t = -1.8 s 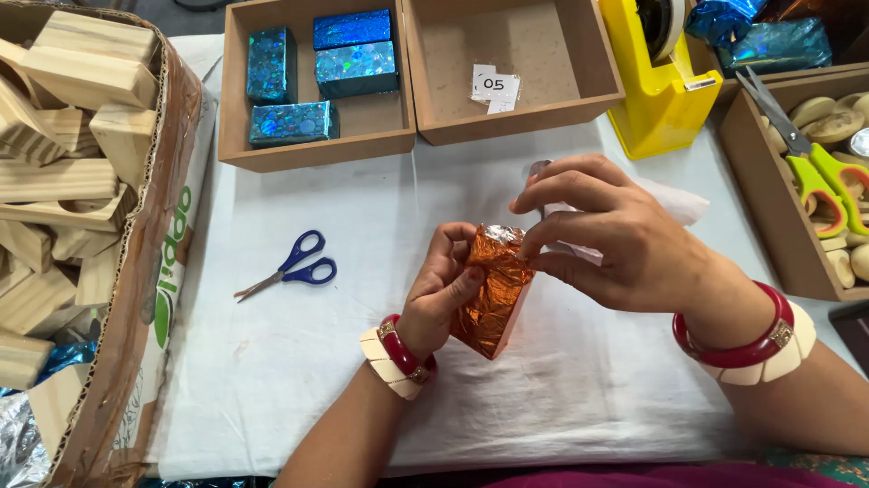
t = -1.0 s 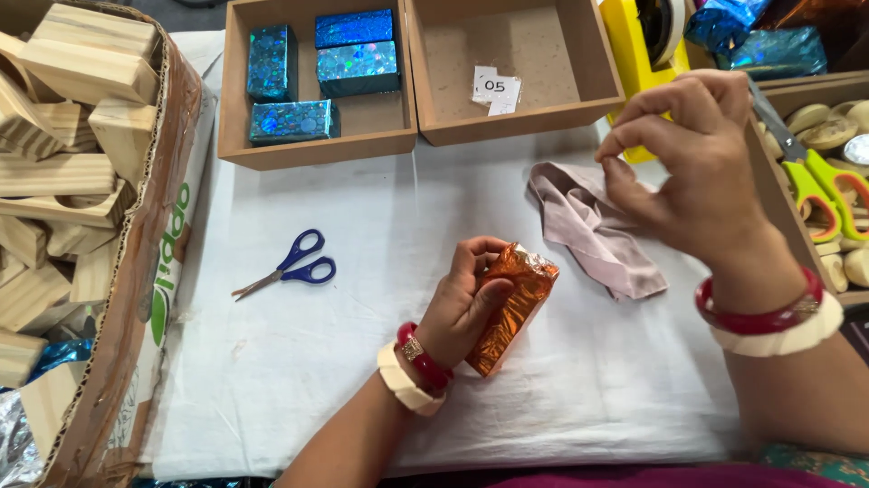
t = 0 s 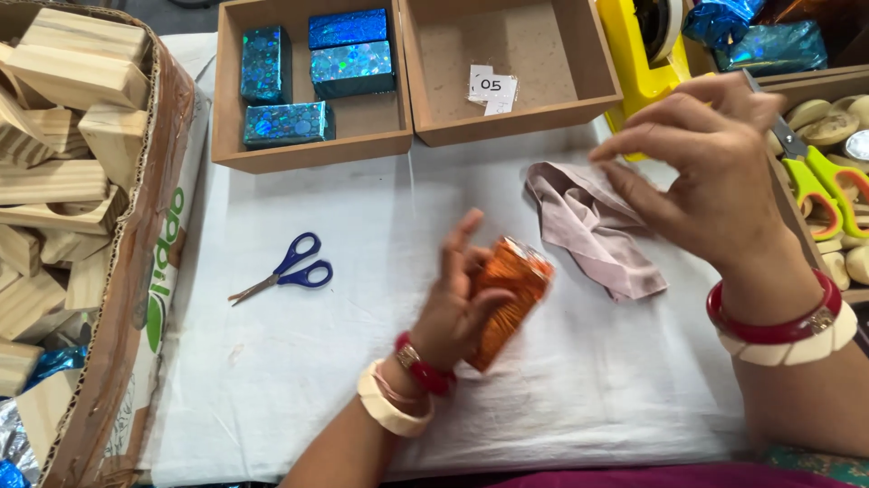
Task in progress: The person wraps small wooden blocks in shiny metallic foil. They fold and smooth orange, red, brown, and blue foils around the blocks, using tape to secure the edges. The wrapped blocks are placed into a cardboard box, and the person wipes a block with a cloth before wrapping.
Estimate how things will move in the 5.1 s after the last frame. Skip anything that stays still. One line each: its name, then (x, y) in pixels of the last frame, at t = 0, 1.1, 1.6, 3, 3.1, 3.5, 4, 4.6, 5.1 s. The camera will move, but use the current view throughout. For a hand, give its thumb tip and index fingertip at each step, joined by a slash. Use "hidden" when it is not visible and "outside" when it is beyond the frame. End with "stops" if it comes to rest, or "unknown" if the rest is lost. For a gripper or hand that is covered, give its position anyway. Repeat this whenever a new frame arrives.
orange foil-wrapped wooden block: (506, 302) (505, 277) (499, 276) (488, 259) (488, 260) (488, 275) (512, 283) (447, 261) (457, 250)
left hand: (509, 292)/(474, 216) (528, 304)/(485, 226) (522, 291)/(500, 244) (502, 279)/(476, 233) (505, 281)/(477, 235) (516, 296)/(494, 245) (499, 270)/(496, 268) (401, 238)/(425, 231) (485, 262)/(433, 205)
right hand: (598, 165)/(602, 152) (540, 265)/(543, 249) (529, 276)/(524, 260) (522, 251)/(516, 228) (518, 250)/(515, 226) (514, 262)/(512, 256) (524, 255)/(530, 245) (629, 114)/(628, 116) (524, 246)/(523, 212)

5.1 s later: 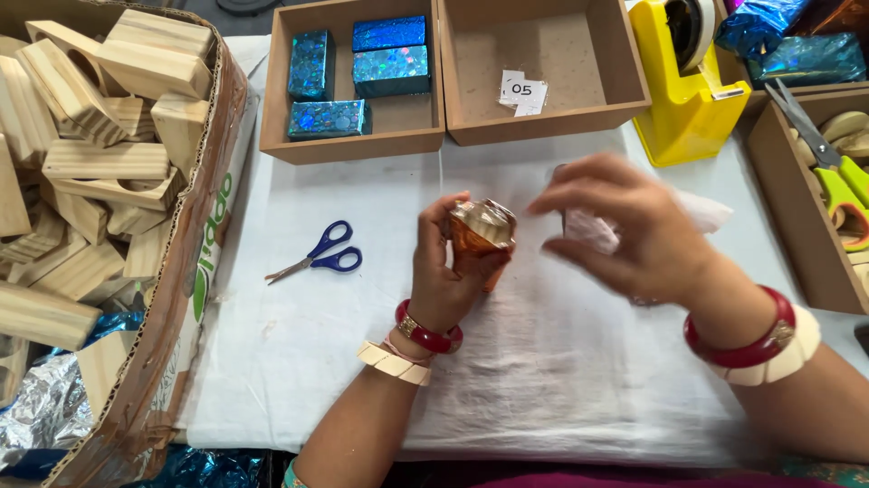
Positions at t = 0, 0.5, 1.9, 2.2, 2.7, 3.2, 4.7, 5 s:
orange foil-wrapped wooden block: (482, 241) (506, 291) (530, 250) (531, 279) (532, 274) (520, 240) (516, 256) (518, 256)
left hand: (509, 255)/(461, 196) (501, 278)/(499, 195) (507, 260)/(511, 232) (538, 302)/(536, 253) (542, 297)/(541, 245) (512, 269)/(496, 215) (517, 268)/(504, 260) (515, 259)/(494, 261)
right hand: (550, 238)/(551, 204) (559, 290)/(556, 251) (575, 247)/(566, 216) (555, 267)/(523, 254) (555, 275)/(541, 252) (579, 252)/(570, 204) (527, 253)/(530, 240) (529, 249)/(532, 238)

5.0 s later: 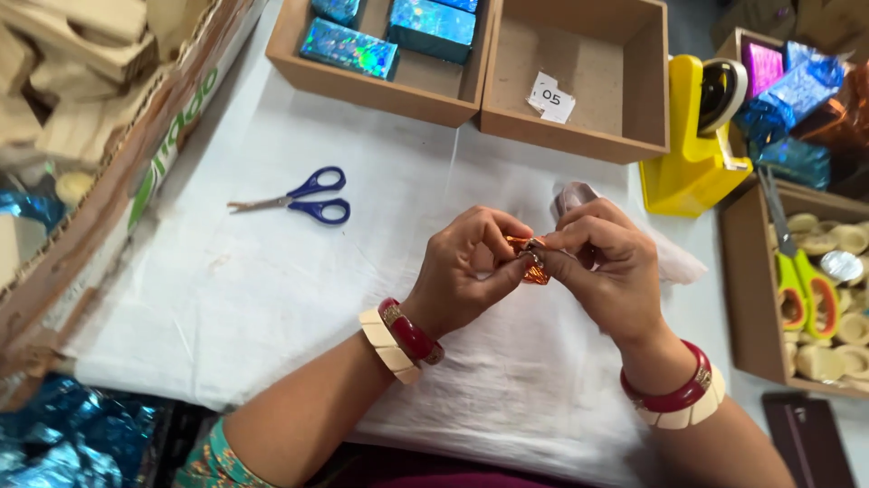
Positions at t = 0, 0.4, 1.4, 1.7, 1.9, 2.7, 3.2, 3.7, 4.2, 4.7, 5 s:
orange foil-wrapped wooden block: (530, 260) (521, 249) (525, 258) (516, 250) (525, 238) (525, 227) (522, 247) (505, 231) (508, 239) stops
left hand: (529, 262)/(506, 259) (519, 244)/(522, 220) (512, 280)/(494, 266) (515, 272)/(518, 245) (519, 264)/(514, 243) (520, 234)/(511, 220) (484, 195)/(485, 200) (470, 189)/(467, 191) (482, 201)/(482, 199) (490, 199)/(484, 195) (494, 199)/(488, 194)
right hand: (540, 256)/(547, 246) (544, 266)/(547, 214) (554, 272)/(542, 265) (522, 283)/(527, 251) (528, 268)/(539, 235) (537, 255)/(558, 208) (769, 148)/(781, 139) (752, 155)/(753, 149) (770, 150)/(772, 144) (771, 174)/(772, 183) (765, 178)/(770, 194)

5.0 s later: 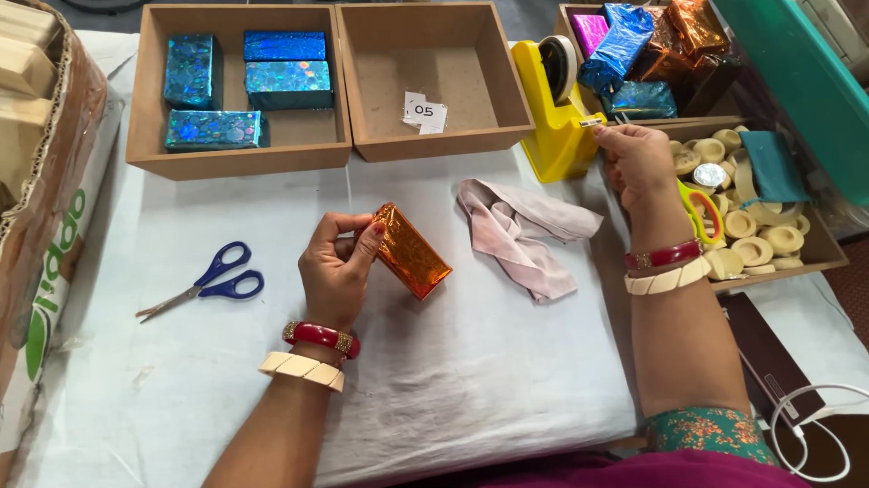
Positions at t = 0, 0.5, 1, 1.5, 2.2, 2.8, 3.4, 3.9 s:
orange foil-wrapped wooden block: (409, 251) (411, 252) (437, 250) (443, 256) (435, 246) (423, 251) (395, 247) (406, 253)
left hand: (376, 225)/(372, 222) (410, 254)/(391, 236) (447, 278)/(428, 267) (463, 281)/(437, 275) (454, 272)/(424, 269) (421, 266)/(410, 235) (398, 253)/(374, 215) (393, 260)/(415, 248)
right hand: (598, 129)/(607, 141) (578, 142)/(588, 153) (475, 253)/(481, 256) (458, 261)/(481, 263) (450, 252)/(470, 188) (462, 288)/(433, 191) (426, 243)/(438, 204) (597, 111)/(608, 100)

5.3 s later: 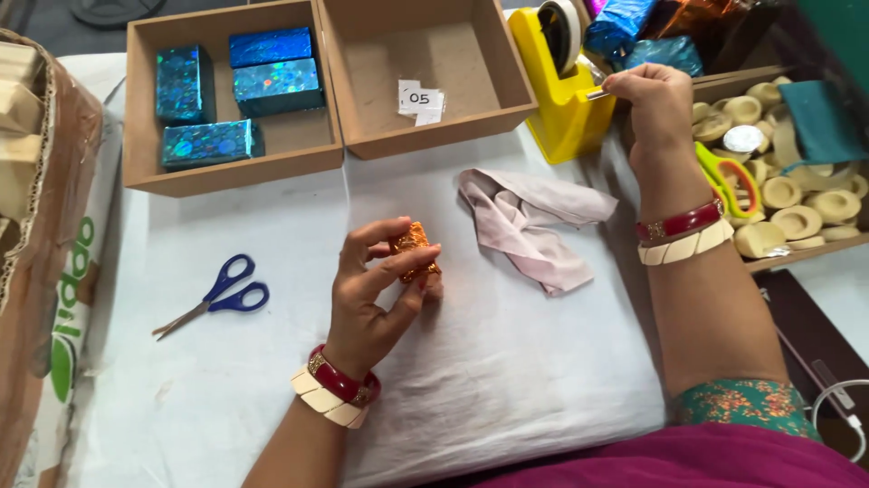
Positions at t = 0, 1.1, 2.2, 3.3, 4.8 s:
orange foil-wrapped wooden block: (415, 256) (413, 259) (415, 260) (410, 261) (379, 286)
left hand: (419, 280)/(432, 250) (424, 275)/(413, 249) (423, 279)/(418, 261) (412, 273)/(411, 260) (252, 274)/(344, 238)
right hand: (615, 81)/(612, 80) (580, 141)/(587, 151) (431, 277)/(459, 229) (431, 263)/(434, 248) (403, 327)/(415, 238)

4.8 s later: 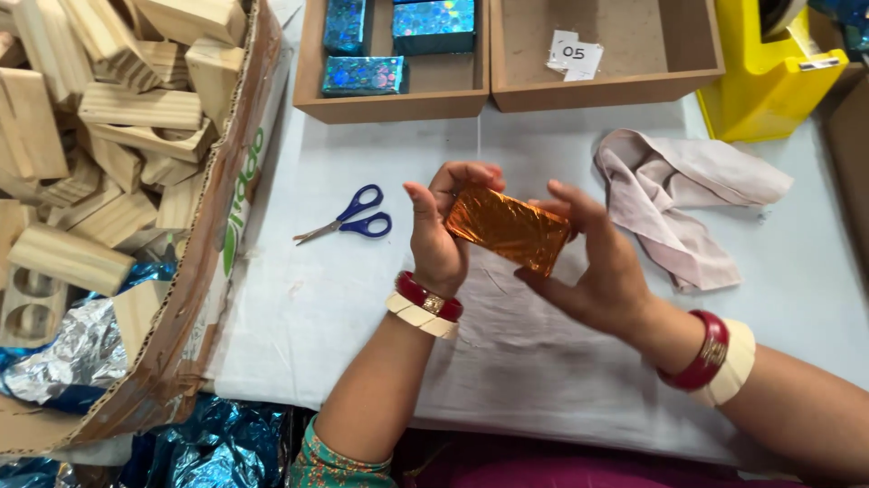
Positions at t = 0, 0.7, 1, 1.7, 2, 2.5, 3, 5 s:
orange foil-wrapped wooden block: (508, 229) (534, 245) (539, 247) (536, 229) (537, 225) (448, 42) (434, 53) (331, 19)
left hand: (399, 191)/(483, 176) (503, 214)/(501, 191) (511, 261)/(515, 225) (498, 261)/(508, 190) (482, 261)/(489, 159) (497, 191)/(472, 146) (497, 186)/(477, 151) unknown
right hand: (521, 274)/(557, 187) (564, 258)/(554, 199) (556, 243)/(546, 205) (561, 265)/(547, 170) (557, 253)/(545, 174) (488, 53)/outside (464, 71)/(452, 24) unknown

